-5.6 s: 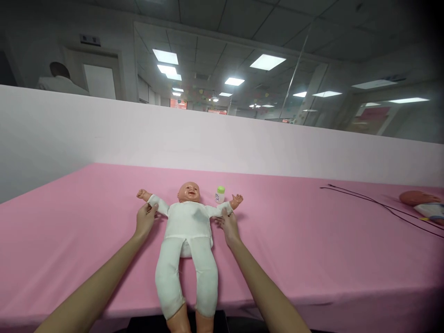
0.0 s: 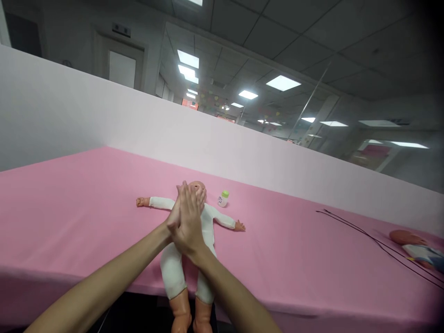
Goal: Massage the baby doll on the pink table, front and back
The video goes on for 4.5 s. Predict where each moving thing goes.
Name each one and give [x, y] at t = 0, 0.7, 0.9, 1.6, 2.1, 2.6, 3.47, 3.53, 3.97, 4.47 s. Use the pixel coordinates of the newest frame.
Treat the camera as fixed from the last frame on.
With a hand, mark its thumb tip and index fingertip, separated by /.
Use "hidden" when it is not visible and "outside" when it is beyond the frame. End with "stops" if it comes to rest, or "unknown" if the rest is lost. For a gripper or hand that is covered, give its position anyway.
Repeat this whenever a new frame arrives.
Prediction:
baby doll in white outfit: [202, 225] [192, 220] [192, 221] [192, 221] [193, 220] [192, 223] stops
left hand: [176, 187]/[198, 180] [188, 213]/[179, 204] [180, 212]/[172, 203] [175, 212]/[172, 202] [152, 208]/[148, 208] [164, 225]/[165, 232] [176, 197]/[175, 201] [176, 197]/[174, 202] [172, 202]/[172, 201] [176, 201]/[174, 204]
right hand: [170, 214]/[184, 182] [204, 211]/[206, 211] [212, 217]/[216, 218] [212, 219]/[214, 219] [238, 221]/[241, 231] [219, 243]/[213, 245] [213, 198]/[207, 205] [212, 200]/[207, 207] [216, 219]/[214, 216] [215, 217]/[214, 215]

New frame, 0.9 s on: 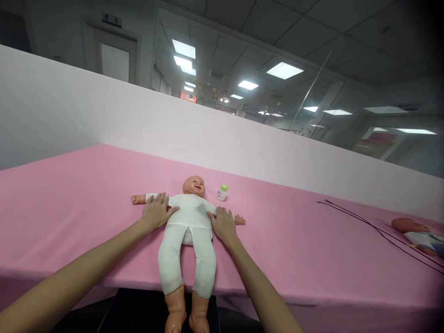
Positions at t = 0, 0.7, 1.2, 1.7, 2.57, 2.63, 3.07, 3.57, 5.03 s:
left hand: [177, 206]/[169, 197] [172, 207]/[169, 197] [147, 203]/[144, 204] [158, 220]/[160, 227] [173, 192]/[172, 195] [172, 192]/[171, 196] [168, 197]/[168, 196] [172, 195]/[170, 199] [165, 186]/[156, 184]
right hand: [209, 211]/[214, 211] [210, 213]/[212, 212] [236, 214]/[239, 223] [216, 236]/[210, 238] [211, 192]/[205, 198] [210, 193]/[205, 200] [213, 212]/[212, 209] [212, 210]/[211, 209] [221, 199]/[223, 201]

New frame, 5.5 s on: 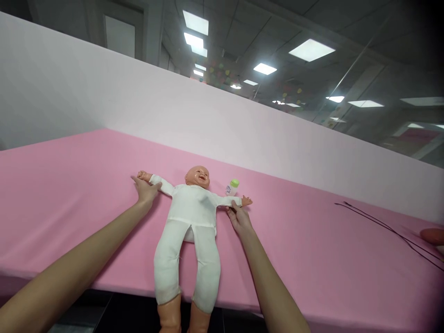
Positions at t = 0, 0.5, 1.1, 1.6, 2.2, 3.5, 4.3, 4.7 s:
baby doll in white outfit: [193, 210] [192, 208] [193, 205] [192, 202] [201, 206] [191, 203] stops

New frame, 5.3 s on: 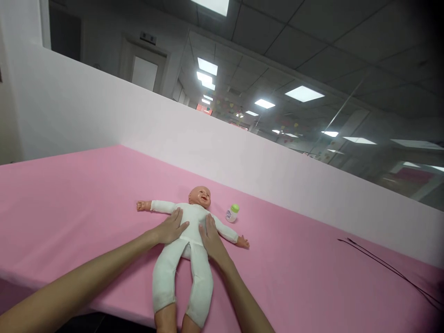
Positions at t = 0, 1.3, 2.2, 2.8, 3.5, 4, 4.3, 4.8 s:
baby doll in white outfit: [193, 225] [193, 225] [192, 231] stops
left hand: [189, 223]/[180, 211] [194, 222]/[186, 209] outside/[165, 330] [187, 231]/[186, 228] [155, 285]/[155, 273] [156, 284]/[157, 277] unknown
right hand: [200, 225]/[207, 216] [203, 223]/[207, 214] [239, 227]/[241, 235] [209, 224]/[208, 229] [229, 214]/[228, 217] [237, 215]/[237, 222] [238, 220]/[241, 228] [223, 214]/[225, 221]

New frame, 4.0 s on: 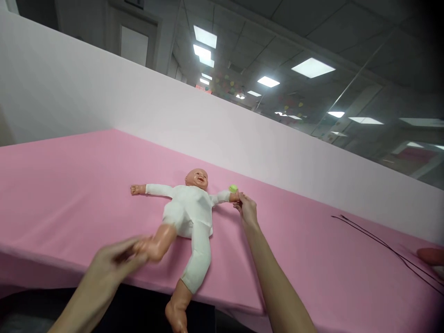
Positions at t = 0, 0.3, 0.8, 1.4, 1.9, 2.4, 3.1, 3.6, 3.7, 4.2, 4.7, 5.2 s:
right hand: [235, 193]/[235, 200] [237, 198]/[239, 205] [221, 191]/[223, 199] [217, 194]/[218, 199] [233, 200]/[236, 206] [233, 227]/[234, 222] outside/[217, 290] [232, 287]/[227, 268] [221, 257]/[216, 244] [209, 266]/[208, 248] [198, 219]/[198, 212] [195, 314]/[199, 289]

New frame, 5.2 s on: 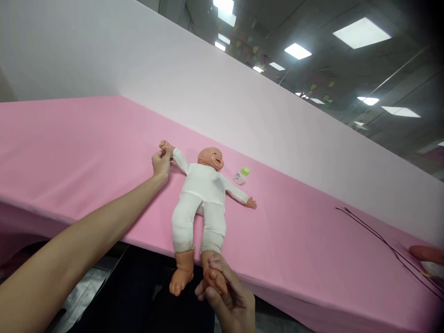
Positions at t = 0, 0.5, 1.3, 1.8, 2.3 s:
left hand: [174, 146]/[173, 154] [199, 169]/[197, 169] [197, 169]/[196, 162] [161, 154]/[158, 153] [192, 154]/[190, 146]
right hand: [213, 285]/[215, 262] [208, 213]/[209, 204] [216, 208]/[217, 199] unknown

